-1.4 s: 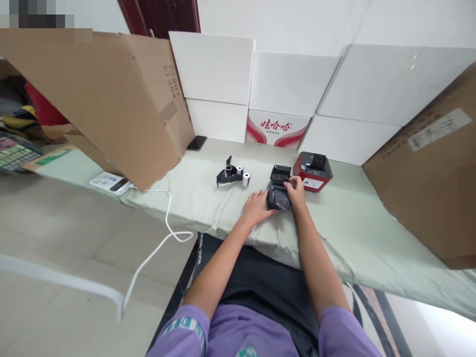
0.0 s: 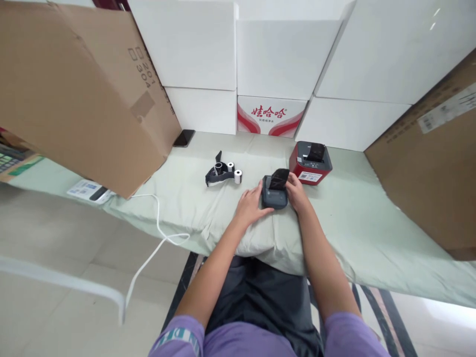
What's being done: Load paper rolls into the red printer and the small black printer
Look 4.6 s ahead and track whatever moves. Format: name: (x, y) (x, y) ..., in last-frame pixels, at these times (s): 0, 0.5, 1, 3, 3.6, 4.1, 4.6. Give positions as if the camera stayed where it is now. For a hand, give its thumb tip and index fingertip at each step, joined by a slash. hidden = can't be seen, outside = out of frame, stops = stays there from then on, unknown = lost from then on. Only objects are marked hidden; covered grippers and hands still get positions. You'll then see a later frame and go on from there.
small black printer: (274, 193) (274, 191) (329, 198) (329, 207) stops
red printer: (311, 164) (311, 164) (311, 164) (292, 161) (274, 182) (275, 186) (277, 185)
left hand: (274, 209)/(262, 180) (269, 208)/(260, 180) (269, 207)/(262, 182) (279, 163)/(281, 156) (262, 181)/(268, 173) (261, 180)/(260, 170) (267, 171)/(271, 174)
right hand: (281, 181)/(282, 173) (263, 198)/(288, 178) (309, 207)/(351, 194) (301, 163)/(300, 157) (293, 174)/(291, 172) (296, 177)/(291, 176) (297, 175)/(292, 176)

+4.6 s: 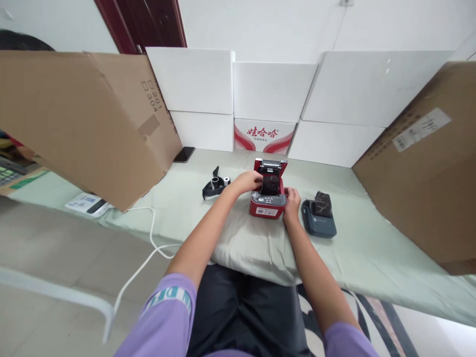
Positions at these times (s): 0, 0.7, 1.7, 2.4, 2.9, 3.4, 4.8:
paper roll with black strip: (270, 183) (259, 179) (219, 209) stops
paper roll with black strip: (227, 181) (227, 181) (227, 181) (227, 181) (240, 156) (245, 174) (268, 188)
left hand: (261, 185)/(264, 187) (258, 185)/(261, 173) (217, 183)/(216, 177) (224, 183)/(227, 175) (239, 160)/(232, 154) (244, 172)/(252, 163) (281, 190)/(269, 181)

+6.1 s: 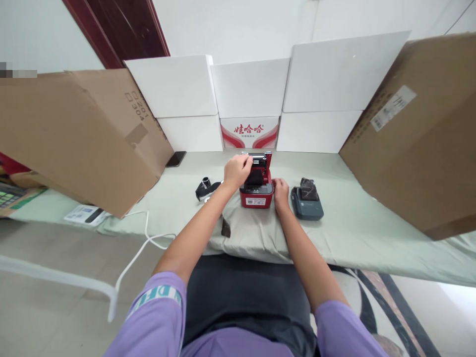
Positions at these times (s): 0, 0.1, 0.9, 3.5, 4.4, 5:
small black printer: (307, 203) (307, 203) (307, 203) (307, 203) (263, 200) (262, 200)
red printer: (257, 188) (256, 188) (257, 186) (281, 165) stops
left hand: (252, 157)/(254, 166) (253, 156)/(255, 161) (249, 179)/(254, 174) (284, 195)/(275, 180) (251, 213)/(252, 194) (249, 215)/(251, 195)
right hand: (275, 180)/(272, 182) (276, 179)/(273, 182) (274, 178)/(271, 176) (295, 180)/(316, 167) (261, 197)/(278, 186) (266, 195)/(278, 188)

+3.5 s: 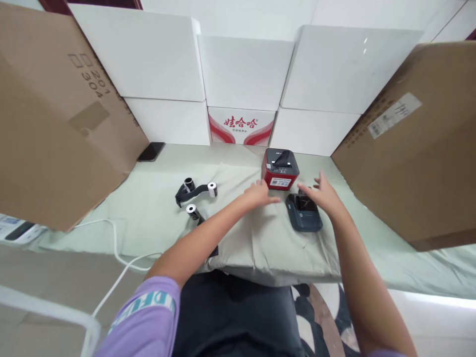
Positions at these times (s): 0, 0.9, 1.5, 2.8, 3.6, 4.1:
small black printer: (303, 213) (258, 209) (256, 209) stops
left hand: (281, 202)/(269, 183) (243, 223)/(245, 200) (240, 226)/(244, 202) stops
right hand: (293, 187)/(315, 172) (256, 206)/(273, 192) (261, 204)/(274, 194) (269, 201)/(272, 196) (270, 204)/(273, 197) unknown

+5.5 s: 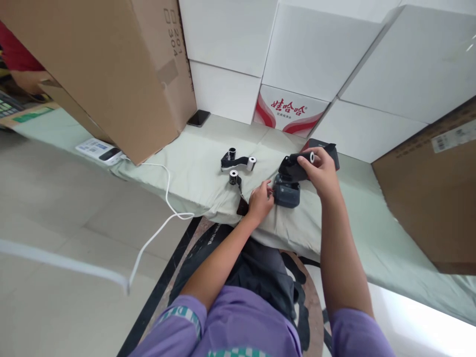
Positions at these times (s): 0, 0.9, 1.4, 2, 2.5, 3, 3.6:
paper roll with black strip: (304, 160) (257, 173) stops
white paper roll with black strip: (251, 163) (250, 164) (283, 158) (306, 172) (288, 175) (287, 181) hidden
left hand: (269, 196)/(273, 182) (267, 198)/(267, 192) stops
right hand: (298, 160)/(300, 155) (250, 160)/(258, 157) (281, 162)/(280, 152) (300, 178)/(307, 162) (288, 178)/(283, 172) (293, 166)/(294, 157) (293, 178)/(289, 185)

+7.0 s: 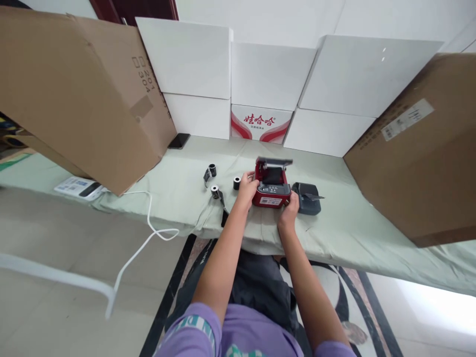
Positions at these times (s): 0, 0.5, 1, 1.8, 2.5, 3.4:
paper roll with black strip: (272, 177) (269, 176) (273, 175) (271, 179) (271, 175) (224, 154)
left hand: (259, 183)/(256, 172) (261, 173)/(268, 170) (268, 177)/(276, 166) (266, 180)/(273, 179) (269, 180)/(273, 173) (229, 160)/(224, 156)

